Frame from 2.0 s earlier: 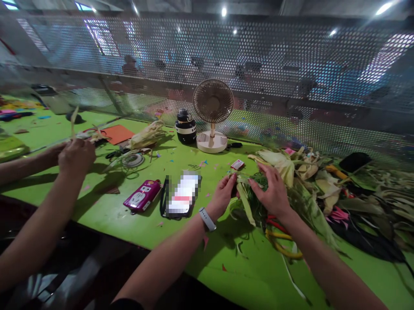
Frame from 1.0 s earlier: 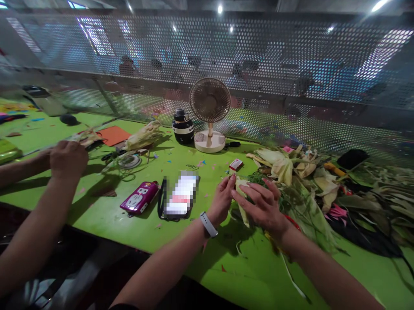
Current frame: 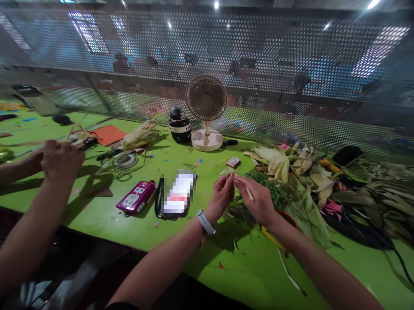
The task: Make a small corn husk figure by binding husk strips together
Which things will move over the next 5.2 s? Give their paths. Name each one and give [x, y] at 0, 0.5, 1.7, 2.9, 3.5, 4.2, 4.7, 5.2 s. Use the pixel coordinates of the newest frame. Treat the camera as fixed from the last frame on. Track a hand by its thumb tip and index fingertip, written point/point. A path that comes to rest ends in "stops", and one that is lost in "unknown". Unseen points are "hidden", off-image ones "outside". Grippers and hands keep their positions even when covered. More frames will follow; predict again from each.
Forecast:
small pale corn husk figure: [234, 179] [238, 179] [255, 169] [257, 169] [250, 170] [252, 173] stops
left hand: [237, 175]/[236, 182] [237, 176]/[238, 181] [252, 168]/[256, 167] [255, 171]/[259, 170] [248, 168]/[253, 168] [250, 170]/[253, 171] [250, 168]/[253, 169] [248, 166]/[252, 168]
right hand: [237, 187]/[233, 177] [243, 176]/[243, 178] [263, 166]/[265, 164] [265, 167]/[259, 159] [261, 168]/[258, 159] [257, 169]/[257, 157] [261, 168]/[259, 160] [261, 170]/[259, 161]

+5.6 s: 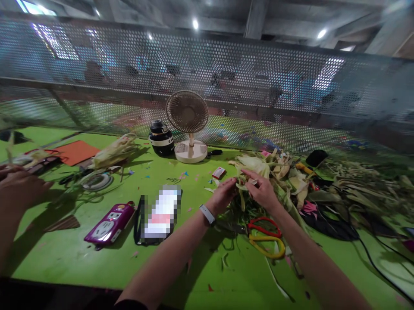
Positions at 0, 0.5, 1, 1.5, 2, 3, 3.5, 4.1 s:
left hand: [238, 180]/[237, 182] [242, 185]/[243, 183] [242, 180]/[243, 180] [237, 177]/[238, 178] [238, 184]/[242, 178] [242, 183]/[243, 186] [229, 194]/[228, 188] [234, 174]/[236, 175]

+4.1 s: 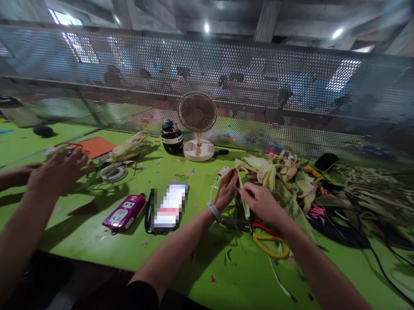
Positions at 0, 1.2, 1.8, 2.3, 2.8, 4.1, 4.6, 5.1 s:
left hand: [240, 172]/[242, 173] [242, 175]/[243, 178] [249, 190]/[249, 185] [248, 181]/[244, 178] [236, 170]/[246, 177] [240, 173]/[248, 179] [238, 173]/[241, 182] [242, 174]/[243, 177]
right hand: [238, 191]/[245, 201] [248, 185]/[252, 187] [240, 183]/[234, 179] [248, 183]/[238, 179] [238, 192]/[230, 188] [244, 181]/[245, 183] [246, 178]/[247, 181] [248, 175]/[250, 178]

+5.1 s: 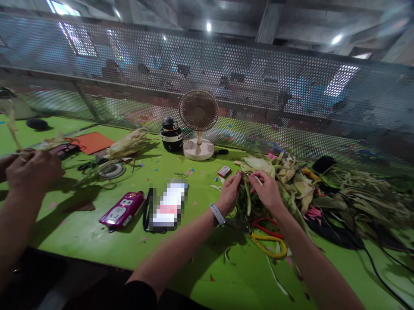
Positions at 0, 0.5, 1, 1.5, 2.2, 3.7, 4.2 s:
small pale corn husk figure: [246, 180] [245, 181] [248, 182] [250, 180] [241, 173] [235, 179] [237, 178]
left hand: [242, 174]/[244, 177] [244, 177]/[245, 175] [247, 179]/[248, 177] [251, 181]/[252, 177] [240, 171]/[240, 168] stops
right hand: [248, 175]/[250, 179] [246, 176]/[250, 177] [255, 170]/[257, 179] [243, 168]/[246, 170] [253, 165]/[248, 172] [241, 188]/[234, 181] [239, 187]/[235, 181]

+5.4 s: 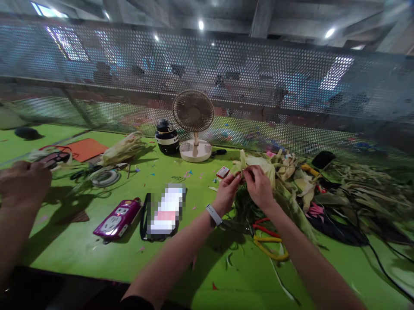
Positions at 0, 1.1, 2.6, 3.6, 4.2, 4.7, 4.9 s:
small pale corn husk figure: [243, 169] [246, 169] [243, 169] [252, 173] [238, 182] [239, 179] [242, 172]
left hand: [243, 177]/[243, 171] [245, 177]/[243, 174] [245, 180]/[243, 176] [249, 183]/[245, 182] [238, 172]/[237, 170] [234, 173]/[238, 170] [240, 182]/[240, 172]
right hand: [245, 171]/[243, 173] [246, 170]/[246, 172] [243, 170]/[245, 172] [252, 166]/[257, 170] [243, 204]/[235, 206] [248, 188]/[244, 189] [244, 183]/[236, 165]

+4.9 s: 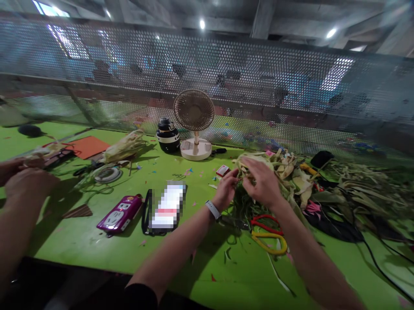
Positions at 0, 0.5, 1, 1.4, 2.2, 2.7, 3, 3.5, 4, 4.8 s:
small pale corn husk figure: [241, 171] [241, 174] [238, 170] [237, 172] [236, 172] [239, 175] [234, 180] [227, 182] [225, 182] [221, 182]
left hand: [239, 180]/[239, 170] [239, 174]/[235, 169] [235, 172]/[231, 168] [235, 170]/[235, 170] [236, 171]/[235, 171] [239, 173]/[237, 176] [232, 175]/[231, 180] [226, 177]/[226, 179] [224, 175]/[225, 175] [221, 175]/[221, 175]
right hand: [243, 180]/[235, 163] [246, 174]/[248, 179] [240, 173]/[242, 176] [242, 172]/[240, 176] [236, 174]/[242, 177] [238, 179]/[241, 182] [230, 183]/[237, 187] [225, 187]/[232, 192] [224, 183]/[225, 189] [218, 189]/[224, 195]

